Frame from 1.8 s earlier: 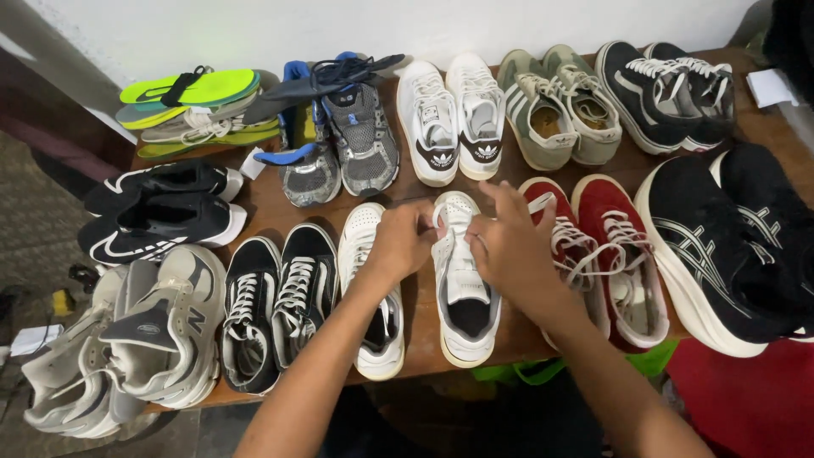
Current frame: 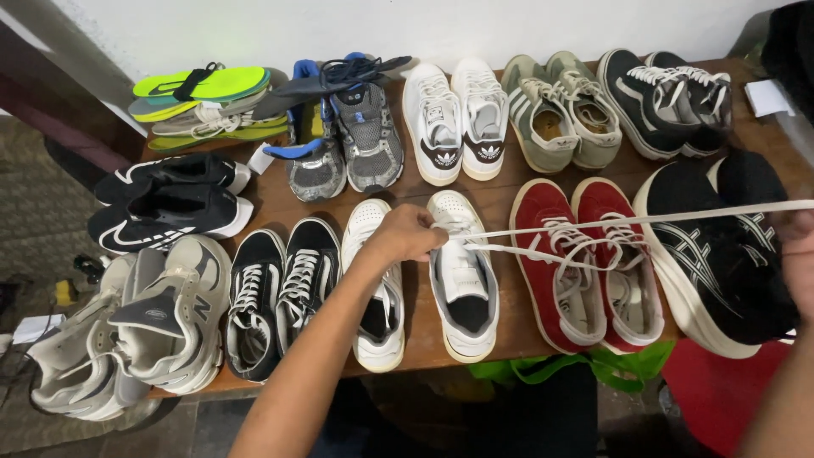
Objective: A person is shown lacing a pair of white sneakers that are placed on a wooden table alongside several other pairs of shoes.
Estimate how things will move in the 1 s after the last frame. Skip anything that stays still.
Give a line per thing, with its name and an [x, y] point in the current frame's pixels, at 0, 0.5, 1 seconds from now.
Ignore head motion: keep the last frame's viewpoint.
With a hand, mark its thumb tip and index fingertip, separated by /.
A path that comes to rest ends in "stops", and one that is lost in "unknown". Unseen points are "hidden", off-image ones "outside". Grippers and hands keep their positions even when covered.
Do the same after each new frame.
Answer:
white shoelace: [588, 226] [593, 245] [579, 251]
left hand: [441, 241]/[438, 234] [479, 233]/[486, 230] [481, 229]/[478, 239]

